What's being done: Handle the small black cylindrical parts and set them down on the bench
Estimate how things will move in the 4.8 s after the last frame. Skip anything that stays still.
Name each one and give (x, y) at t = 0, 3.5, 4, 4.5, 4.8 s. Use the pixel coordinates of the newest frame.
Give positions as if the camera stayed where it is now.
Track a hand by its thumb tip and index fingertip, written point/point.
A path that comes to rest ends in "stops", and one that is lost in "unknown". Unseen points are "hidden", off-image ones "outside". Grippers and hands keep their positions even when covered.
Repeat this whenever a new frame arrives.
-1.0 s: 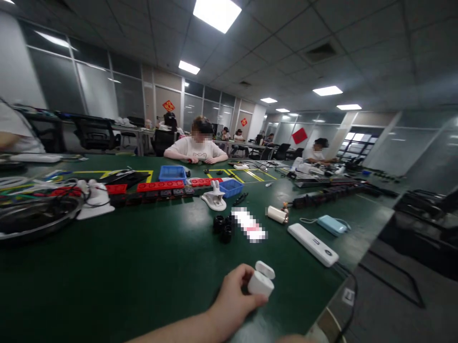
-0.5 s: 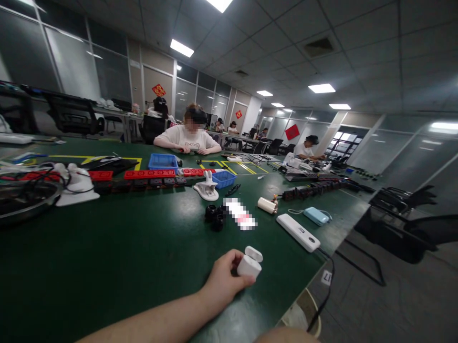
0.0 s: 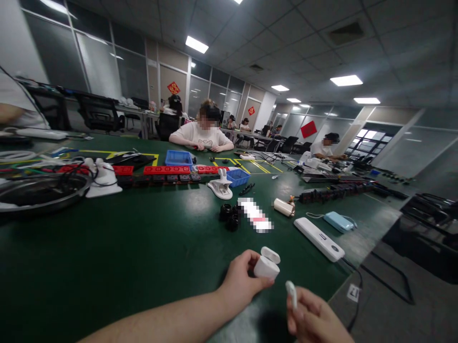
white earbud charging case: (267, 266) (264, 261) (283, 223) (292, 190) (294, 192)
left hand: (271, 282)/(265, 267) (270, 275)/(260, 257) (292, 226)/(284, 220) (297, 191)/(295, 193) (298, 190)/(298, 196)

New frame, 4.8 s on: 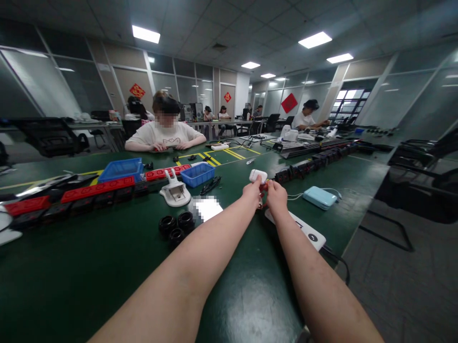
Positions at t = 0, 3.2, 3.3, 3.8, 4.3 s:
white earbud charging case: (258, 177) (247, 185) stops
right hand: (269, 180)/(264, 188) (214, 203)/(211, 204) (215, 202)/(212, 204) (217, 222)/(213, 230) outside

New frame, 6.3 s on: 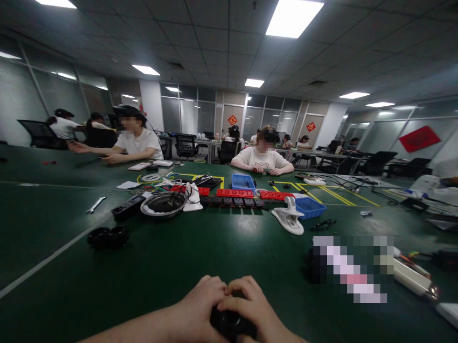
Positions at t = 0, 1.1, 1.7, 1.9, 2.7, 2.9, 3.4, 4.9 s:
black cylindrical part: (231, 322) (232, 306) (233, 304) (234, 304) (235, 300) (235, 296) (236, 299) (233, 293)
left hand: outside/(233, 319) (238, 336)/(234, 299) (237, 329)/(240, 293) (239, 333)/(234, 296) (235, 322)/(242, 290) (234, 318)/(234, 288) (233, 320)/(243, 287) (231, 316)/(238, 284)
right hand: outside/(217, 310) (227, 334)/(236, 307) (243, 339)/(232, 307) (232, 340)/(239, 305) (240, 331)/(238, 300) (228, 323)/(241, 299) (244, 333)/(232, 301) (245, 316)/(234, 298)

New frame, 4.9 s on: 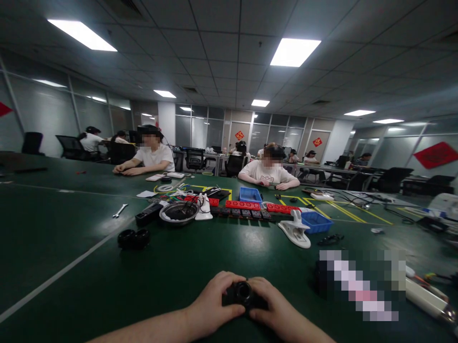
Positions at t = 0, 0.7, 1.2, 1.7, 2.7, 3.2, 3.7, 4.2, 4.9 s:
black cylindrical part: (243, 293) (243, 295) (241, 294) (241, 294) (240, 294) (244, 302) (242, 304) (245, 302) (243, 300)
left hand: (241, 312)/(248, 284) (242, 313)/(247, 287) (243, 304)/(234, 258) (188, 244)/(193, 241) (240, 304)/(242, 288) (241, 310)/(248, 291) (243, 317)/(243, 302) (245, 312)/(248, 293) (247, 310)/(246, 296)
right hand: (254, 315)/(243, 298) (246, 322)/(240, 293) (251, 315)/(250, 269) (293, 250)/(277, 250) (242, 317)/(245, 294) (249, 332)/(240, 294) (244, 333)/(247, 305) (247, 336)/(243, 292) (236, 332)/(249, 300)

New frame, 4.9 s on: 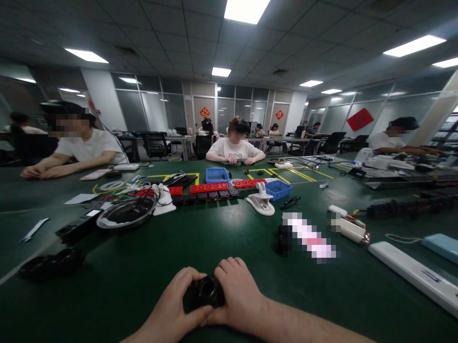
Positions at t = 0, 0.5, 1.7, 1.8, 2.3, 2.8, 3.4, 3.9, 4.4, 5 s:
left hand: (209, 303)/(209, 287) (210, 305)/(211, 279) (208, 319)/(213, 284) (207, 311)/(209, 280) (207, 322)/(214, 280) (206, 315)/(215, 277) (206, 320)/(207, 286) (207, 313)/(212, 278) (210, 307)/(208, 286) (207, 306)/(211, 279)
right hand: (200, 329)/(216, 287) (213, 316)/(208, 292) (205, 334)/(215, 292) (201, 324)/(215, 291) (215, 333)/(204, 293) outside/(207, 283) (205, 333)/(218, 291) (217, 322)/(204, 294) (206, 325)/(222, 297) (214, 321)/(207, 288)

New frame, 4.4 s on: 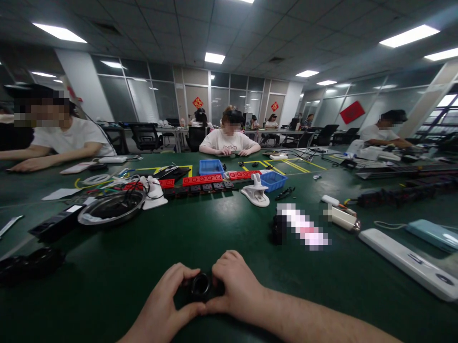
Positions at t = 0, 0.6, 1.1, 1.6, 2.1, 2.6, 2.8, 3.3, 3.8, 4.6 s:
left hand: (203, 301)/(201, 280) (200, 300)/(204, 272) (201, 299)/(201, 277) (200, 305)/(210, 276) (202, 308)/(205, 284) (202, 310)/(209, 279) (202, 311)/(203, 285) (197, 312)/(208, 283) (200, 302)/(203, 281) (198, 307)/(204, 282)
right hand: (199, 319)/(216, 289) (208, 315)/(200, 282) (189, 322)/(212, 284) (212, 314)/(206, 291) (194, 333)/(214, 290) (212, 316)/(203, 292) (204, 327)/(210, 289) (212, 319)/(203, 296) (193, 326)/(210, 282) (198, 325)/(213, 286)

